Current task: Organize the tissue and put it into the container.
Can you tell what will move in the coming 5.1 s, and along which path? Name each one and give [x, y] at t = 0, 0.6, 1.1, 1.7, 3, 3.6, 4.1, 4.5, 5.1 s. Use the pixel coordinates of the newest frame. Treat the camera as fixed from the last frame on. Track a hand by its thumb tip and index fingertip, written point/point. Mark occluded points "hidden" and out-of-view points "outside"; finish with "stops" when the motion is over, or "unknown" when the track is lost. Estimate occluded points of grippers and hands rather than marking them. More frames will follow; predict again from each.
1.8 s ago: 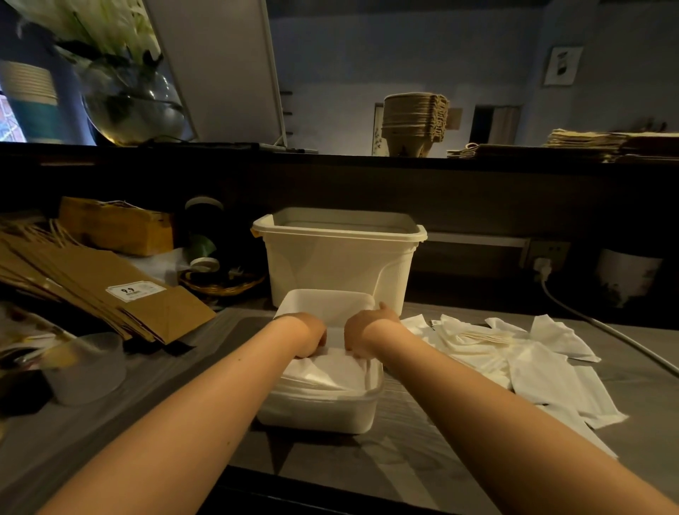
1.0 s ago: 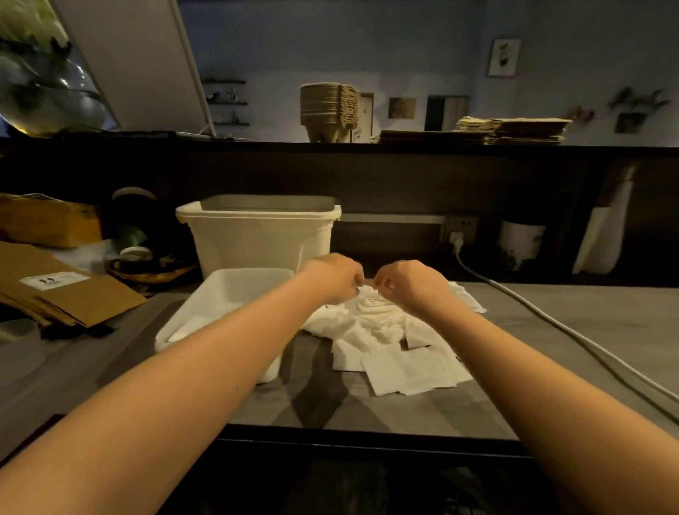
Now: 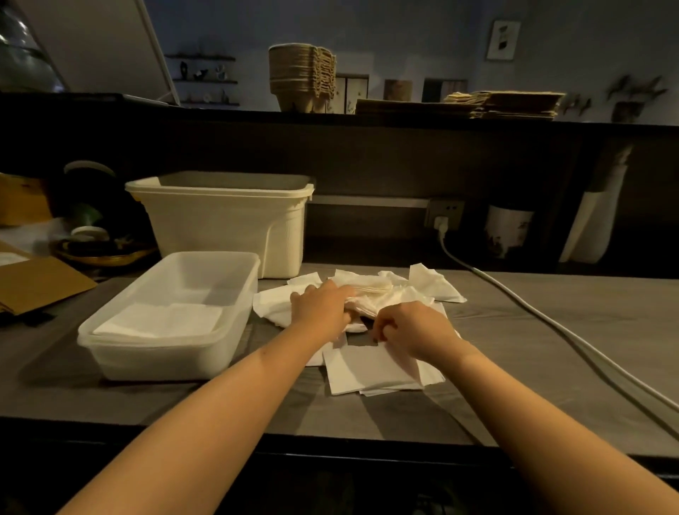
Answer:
stack of white tissues: [366, 295] [357, 268] [355, 300] [373, 278] [367, 288] [354, 286] [391, 311] [387, 287] [368, 296]
left hand: [349, 307]/[350, 292] [340, 252]/[341, 246] [360, 260]/[360, 255] [369, 266]/[347, 238] [353, 271]/[336, 241] [338, 262]/[346, 253] [397, 320]/[394, 267] [375, 289]/[355, 235] [343, 264]/[351, 254]
right hand: [385, 322]/[373, 335] [358, 279]/[375, 242] [367, 290]/[370, 282] [390, 273]/[380, 270] [363, 284]/[372, 274] [346, 315]/[359, 280] [392, 267]/[378, 274] [407, 267]/[397, 268] [379, 294]/[380, 287]

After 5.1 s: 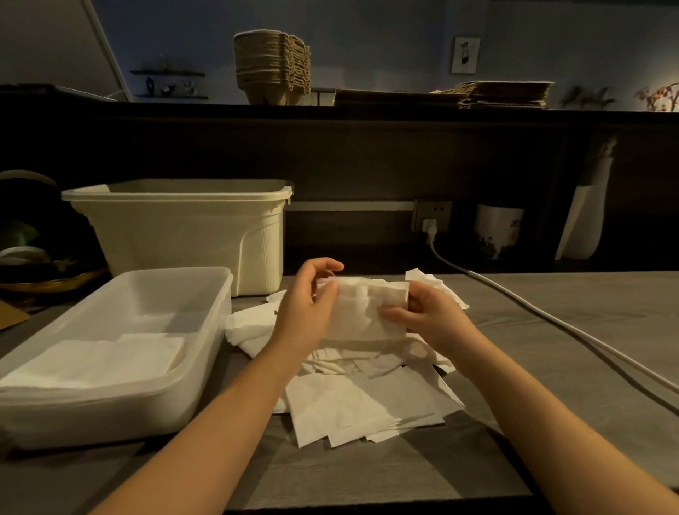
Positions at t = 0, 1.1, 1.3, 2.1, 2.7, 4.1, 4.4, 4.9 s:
stack of white tissues: [363, 309] [366, 315] [364, 315] [364, 290] [164, 276] [137, 333] stops
left hand: [333, 274]/[343, 261] [358, 299]/[348, 270] [350, 280]/[351, 288] [360, 262]/[343, 247] [148, 238]/[160, 248] [164, 257]/[188, 253] [307, 262]/[313, 260] [335, 298]/[325, 290]
right hand: [377, 306]/[379, 298] [375, 308]/[371, 304] [373, 307]/[374, 301] [378, 287]/[371, 282] [196, 256]/[207, 255] [194, 265]/[195, 266] [321, 281]/[318, 281] [341, 319]/[345, 317]

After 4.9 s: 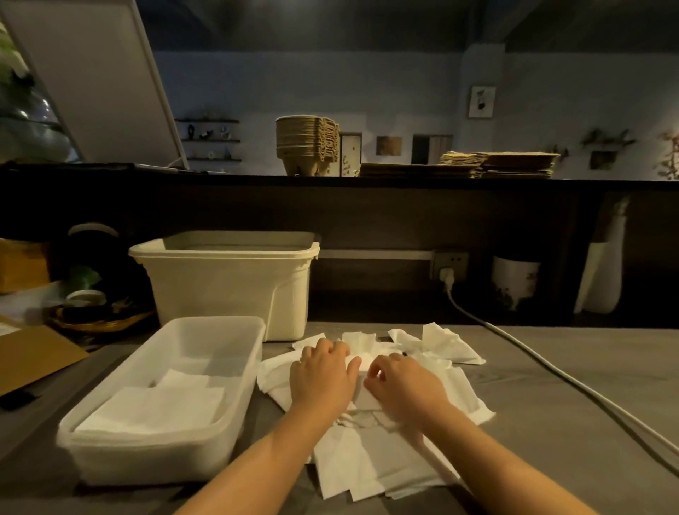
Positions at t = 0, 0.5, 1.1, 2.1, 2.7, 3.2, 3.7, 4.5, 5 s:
stack of white tissues: [363, 388] [363, 388] [371, 389] [377, 352] [389, 346] [385, 346] [366, 348] [354, 344] [359, 349]
left hand: [358, 349]/[348, 340] [363, 358]/[358, 344] [361, 360]/[355, 333] [370, 339]/[368, 338] [355, 336]/[356, 327] [369, 323]/[372, 330] [363, 332]/[362, 327] [330, 327]/[341, 324] [343, 332]/[350, 333]
right hand: [363, 369]/[366, 367] [372, 360]/[367, 360] [376, 370]/[382, 355] [388, 334]/[392, 329] [417, 319]/[412, 325] [403, 322]/[399, 330] [379, 332]/[378, 311] [388, 330]/[386, 333] [403, 319]/[411, 301]

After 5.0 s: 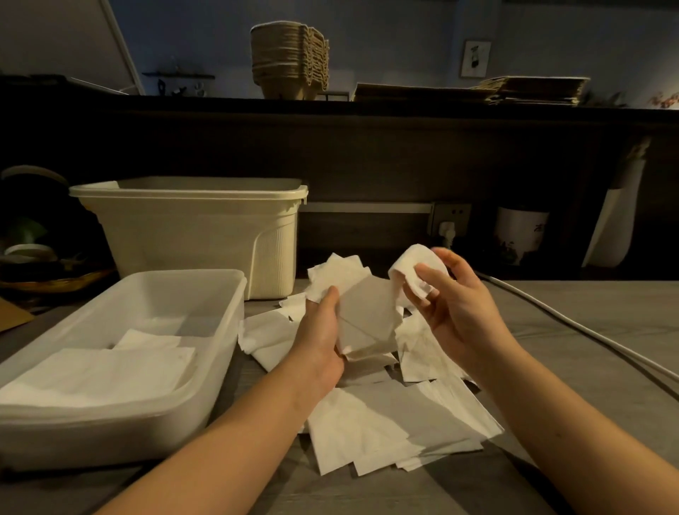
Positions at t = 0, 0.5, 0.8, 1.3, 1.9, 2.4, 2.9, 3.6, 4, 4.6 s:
stack of white tissues: [355, 306] [386, 339] [376, 318] [379, 322] [373, 298] [373, 307] [373, 320] [378, 311] [371, 304] [376, 308]
left hand: [338, 285]/[345, 287] [374, 308]/[383, 316] [350, 288]/[374, 290] [366, 298]/[369, 290] [367, 275]/[364, 261] [369, 277]/[359, 258] [360, 279]/[347, 256] [362, 280]/[365, 271] [363, 277]/[352, 261] [360, 278]/[358, 261]
right hand: [411, 265]/[420, 245] [411, 260]/[410, 252] [383, 300]/[382, 279] [380, 299]/[381, 249] [370, 294]/[365, 286] [362, 295]/[361, 275] [359, 299]/[363, 275] [376, 284]/[380, 272] [367, 301]/[366, 279] [372, 294]/[379, 273]

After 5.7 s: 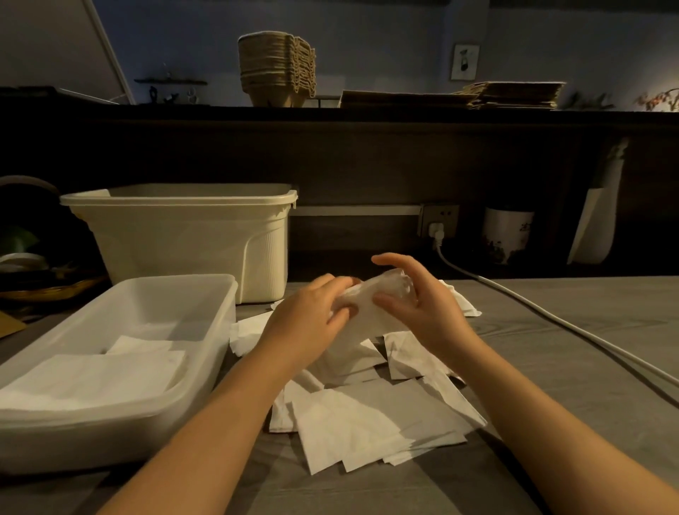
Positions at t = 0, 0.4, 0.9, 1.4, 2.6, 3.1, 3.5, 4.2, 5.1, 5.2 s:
stack of white tissues: [366, 313] [366, 329] [363, 330] [365, 318] [366, 326] [367, 328] [367, 323] [369, 327] [360, 297] [360, 296]
left hand: [355, 298]/[360, 269] [367, 315]/[361, 271] [353, 325]/[348, 279] [348, 319]/[343, 307] [339, 314]/[344, 300] [349, 319]/[358, 290] [338, 302]/[359, 288] [359, 323]/[371, 281] [347, 285]/[336, 271] [339, 272]/[336, 271]
right hand: [372, 292]/[374, 254] [360, 312]/[349, 275] [371, 315]/[360, 282] [390, 318]/[393, 306] [387, 319]/[378, 298] [387, 316]/[376, 300] [391, 305]/[377, 283] [386, 317]/[365, 283] [382, 293]/[384, 281] [383, 290]/[381, 280]

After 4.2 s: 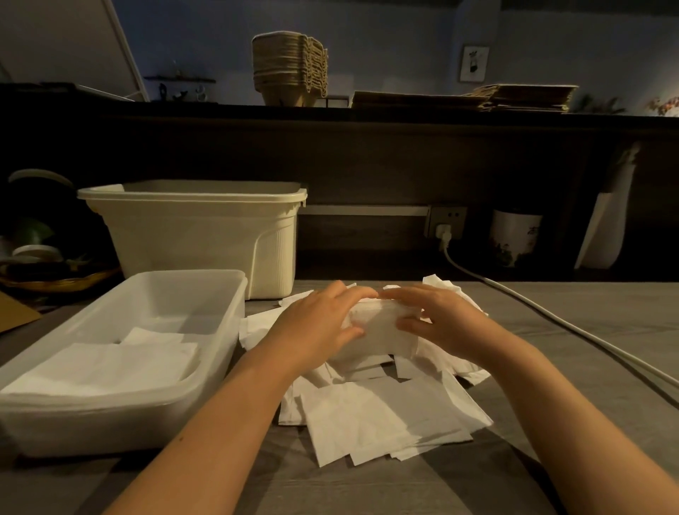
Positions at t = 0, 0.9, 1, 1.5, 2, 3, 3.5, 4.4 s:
stack of white tissues: [377, 325] [368, 295] [369, 294] [366, 300] [368, 297] [361, 321] [390, 293] [154, 276]
left hand: [367, 321]/[380, 280] [356, 283]/[346, 269] [348, 270]/[345, 269] [328, 264]/[329, 268] [354, 286]/[344, 274] [343, 306]/[345, 284] [353, 283]/[357, 272] [109, 250]/[120, 254]
right hand: [394, 316]/[373, 282] [391, 292]/[392, 280] [392, 288]/[390, 279] [386, 298]/[380, 293] [391, 291]/[387, 288] [377, 321]/[374, 310] [412, 274]/[405, 274] [185, 269]/[189, 286]

